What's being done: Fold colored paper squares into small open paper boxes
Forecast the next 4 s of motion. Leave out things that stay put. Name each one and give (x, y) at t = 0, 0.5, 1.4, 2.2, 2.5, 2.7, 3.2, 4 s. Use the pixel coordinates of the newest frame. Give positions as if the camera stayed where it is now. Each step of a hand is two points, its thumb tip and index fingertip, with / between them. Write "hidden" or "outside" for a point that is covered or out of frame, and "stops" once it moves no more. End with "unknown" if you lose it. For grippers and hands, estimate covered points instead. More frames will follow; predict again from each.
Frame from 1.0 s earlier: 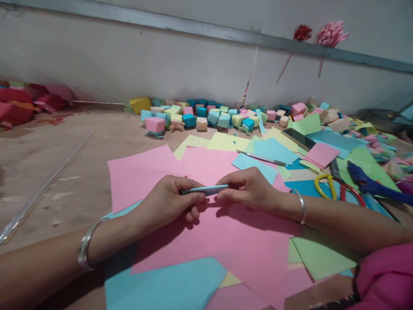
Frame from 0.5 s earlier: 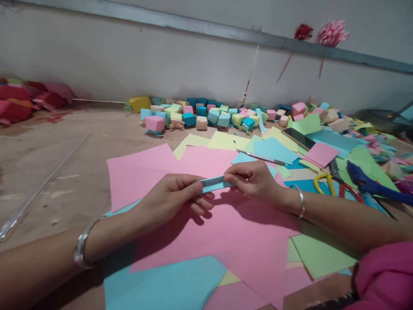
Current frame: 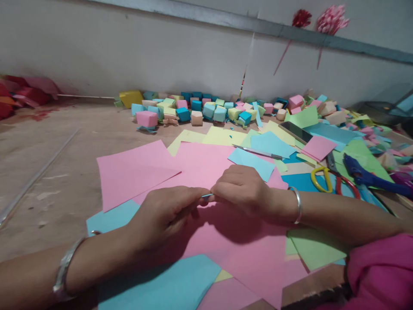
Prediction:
light blue folded paper: (207, 197) (206, 182) (200, 195) (206, 180) (207, 178) (206, 173) (199, 174) (201, 200)
left hand: (198, 207)/(206, 210) (202, 184)/(203, 198) (205, 204)/(206, 198) (200, 178)/(205, 198) (198, 176)/(203, 182) (197, 175)/(202, 172) (195, 176)/(192, 181) (198, 194)/(189, 212)
right hand: (214, 193)/(223, 202) (215, 181)/(216, 182) (216, 197)/(212, 203) (217, 176)/(222, 188) (221, 171)/(229, 186) (219, 169)/(226, 182) (215, 184)/(213, 189) (214, 192)/(239, 202)

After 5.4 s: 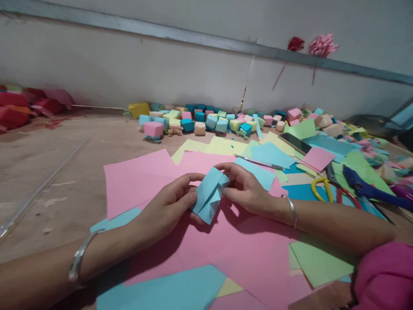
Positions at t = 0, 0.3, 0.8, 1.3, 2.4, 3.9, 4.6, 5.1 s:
light blue folded paper: (210, 195) (209, 197) (206, 204) (207, 207) (212, 199) (210, 194) (209, 194) (210, 198)
left hand: (205, 190)/(211, 180) (210, 201)/(215, 193) (203, 191)/(198, 215) (214, 203)/(203, 211) (210, 223)/(209, 223) (201, 198)/(204, 195) (203, 197)/(205, 190) (202, 198)/(201, 198)
right hand: (224, 192)/(213, 171) (220, 198)/(212, 185) (224, 201)/(211, 187) (218, 201)/(213, 170) (235, 209)/(234, 216) (221, 196)/(229, 200) (221, 195)/(216, 185) (218, 196)/(218, 194)

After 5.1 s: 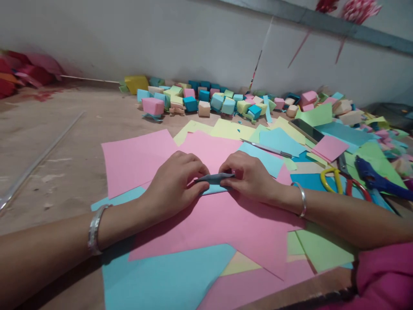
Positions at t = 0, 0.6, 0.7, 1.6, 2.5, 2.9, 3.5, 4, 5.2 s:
light blue folded paper: (214, 183) (213, 184) (213, 185) (212, 191) (204, 184) (211, 197) (213, 186) (216, 177) (217, 196)
left hand: (206, 182)/(205, 182) (201, 190)/(204, 192) (202, 194)/(205, 195) (215, 186)/(232, 193) (201, 184)/(211, 178) (202, 198)/(215, 196) (218, 197)/(223, 205) (215, 191)/(224, 189) (216, 201)/(226, 195)
right hand: (222, 180)/(223, 178) (225, 184)/(230, 191) (228, 187)/(232, 195) (237, 237)/(220, 221) (240, 199)/(231, 200) (233, 205)/(222, 210) (231, 177)/(238, 180) (228, 168)/(235, 163) (228, 189)/(226, 200)

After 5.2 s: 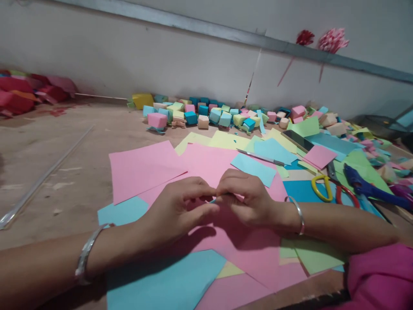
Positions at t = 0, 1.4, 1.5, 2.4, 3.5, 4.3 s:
light blue folded paper: (214, 201) (210, 211) (211, 216) (215, 194) (209, 197) (212, 196)
left hand: (213, 206)/(221, 200) (221, 199)/(211, 208) (220, 198)/(209, 210) (208, 186)/(205, 193) (195, 198)/(191, 204) (183, 215)/(186, 222)
right hand: (223, 193)/(221, 203) (209, 212)/(229, 214) (211, 209)/(230, 214) (218, 193)/(224, 199) (221, 212)/(231, 216) (221, 215)/(233, 211)

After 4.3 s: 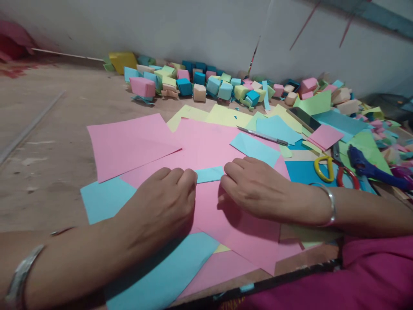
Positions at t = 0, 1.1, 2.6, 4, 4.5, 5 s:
light blue folded paper: (209, 175) (209, 173) (202, 159) (207, 157) stops
left hand: (178, 193)/(181, 200) (192, 165)/(200, 161) (193, 166)/(196, 159) (187, 175)/(182, 185) (192, 165)/(183, 173) (193, 166)/(195, 170)
right hand: (219, 194)/(231, 190) (231, 169)/(232, 176) (221, 169)/(222, 173) (240, 163)/(237, 172) (222, 158)/(231, 162) (222, 155)/(226, 157)

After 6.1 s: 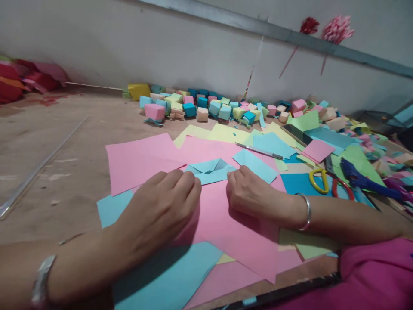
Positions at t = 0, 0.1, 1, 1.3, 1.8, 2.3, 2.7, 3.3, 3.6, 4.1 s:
light blue folded paper: (210, 171) (213, 171) (217, 176) (207, 201) (196, 207) (204, 195) (207, 194) (212, 191) stops
left hand: (182, 189)/(188, 194) (197, 188)/(200, 187) (199, 183)/(204, 182) (193, 181)/(199, 192) (190, 174)/(198, 186) (208, 205)/(197, 210) (200, 202)/(198, 197) (204, 199)/(206, 206) (201, 200)/(201, 208) (203, 201)/(208, 205)
right hand: (240, 189)/(242, 198) (239, 188)/(242, 197) (249, 166)/(245, 172) (233, 174)/(208, 171) (226, 192)/(226, 201) (210, 201)/(215, 200) (211, 199)/(217, 189) (232, 197)/(228, 201) (230, 217)/(224, 213) (230, 211)/(228, 211)

